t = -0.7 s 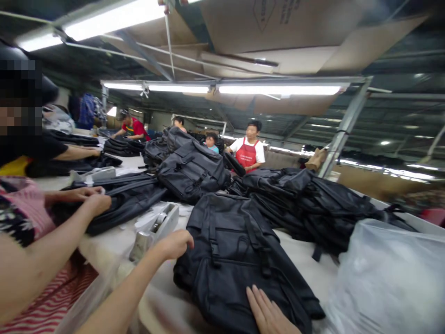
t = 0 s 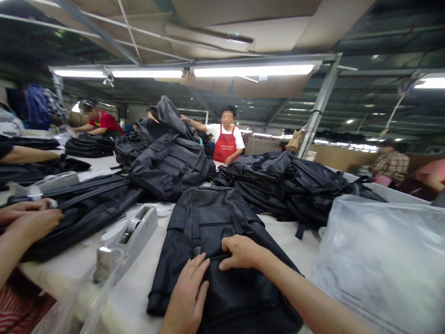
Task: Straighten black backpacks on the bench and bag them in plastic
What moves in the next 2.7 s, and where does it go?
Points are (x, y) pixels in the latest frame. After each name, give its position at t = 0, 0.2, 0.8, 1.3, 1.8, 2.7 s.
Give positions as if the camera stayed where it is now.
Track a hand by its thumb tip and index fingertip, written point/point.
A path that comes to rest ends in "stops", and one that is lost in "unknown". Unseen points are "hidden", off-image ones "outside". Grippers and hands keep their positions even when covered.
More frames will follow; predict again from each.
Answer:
black backpack: (221, 262) (220, 265) (226, 271) (227, 278) (226, 277) (222, 273)
left hand: (206, 284)/(211, 262) (196, 268)/(203, 253) (227, 286)/(225, 257) (230, 292)/(230, 270) (215, 243)/(223, 235) (212, 250)/(220, 249)
right hand: (222, 270)/(225, 255) (224, 266)/(226, 258) (241, 298)/(234, 301) (249, 319)/(243, 326) unknown

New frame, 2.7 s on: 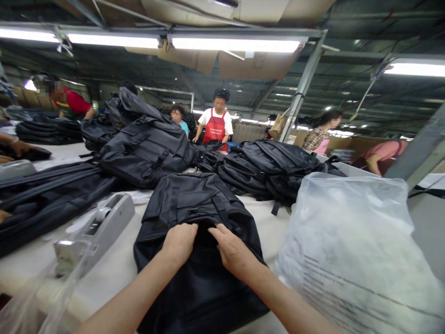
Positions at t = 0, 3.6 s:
black backpack: (198, 252) (159, 249)
left hand: (188, 233)/(197, 231) (209, 233)/(213, 220)
right hand: (225, 244)/(209, 230) (229, 278)/(221, 273)

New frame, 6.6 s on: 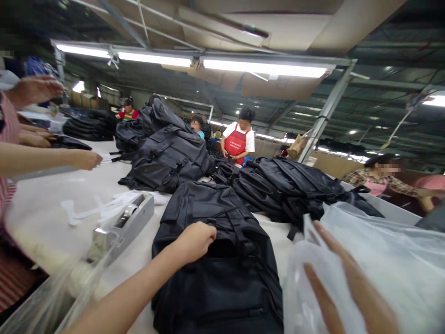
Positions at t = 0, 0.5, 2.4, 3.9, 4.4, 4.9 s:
black backpack: (214, 260) (211, 249) (212, 242) (214, 237) (216, 242) (213, 248)
small translucent plastic bag: (238, 269) (234, 284) (213, 268) hidden hidden (217, 262)
left hand: (213, 241)/(216, 245) (210, 249)/(208, 252) (209, 249)/(211, 254) (211, 241)/(215, 243) (209, 256)/(208, 259) (196, 252)/(199, 258)

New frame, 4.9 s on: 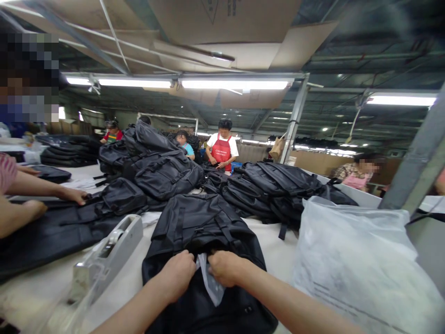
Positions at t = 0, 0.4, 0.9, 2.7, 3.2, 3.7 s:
black backpack: (205, 263) (206, 262) (208, 250) (212, 256) (213, 258) (211, 264)
small translucent plastic bag: (211, 278) (220, 272) (226, 262) hidden hidden hidden
left hand: (188, 270)/(192, 277) (206, 264)/(213, 270) (224, 258)/(225, 269) unknown
right hand: (213, 277)/(211, 282) (231, 255)/(230, 258) (231, 235)/(229, 229) (231, 238)/(227, 235) (233, 241)/(228, 238) (233, 243)/(228, 239)

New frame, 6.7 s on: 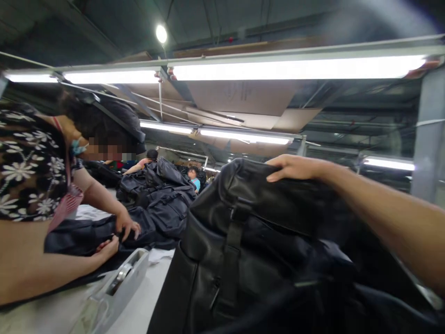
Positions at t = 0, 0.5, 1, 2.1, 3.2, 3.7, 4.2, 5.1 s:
black backpack: (268, 264) (200, 298) (207, 299) (205, 301) (215, 295) (216, 313) (220, 309) (211, 333)
right hand: (264, 182)/(260, 181) (218, 273)/(217, 261) (215, 267)/(212, 266) (224, 275)/(219, 275) (200, 289)/(203, 295) unknown

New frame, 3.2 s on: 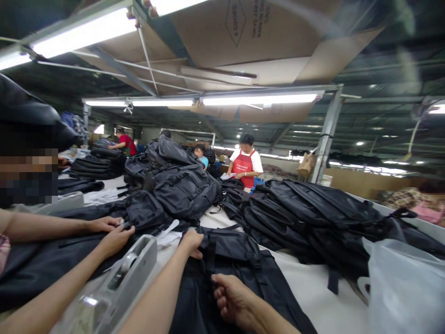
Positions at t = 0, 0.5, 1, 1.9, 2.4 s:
black backpack: (233, 288) (236, 295) (241, 304) (231, 321) (236, 318)

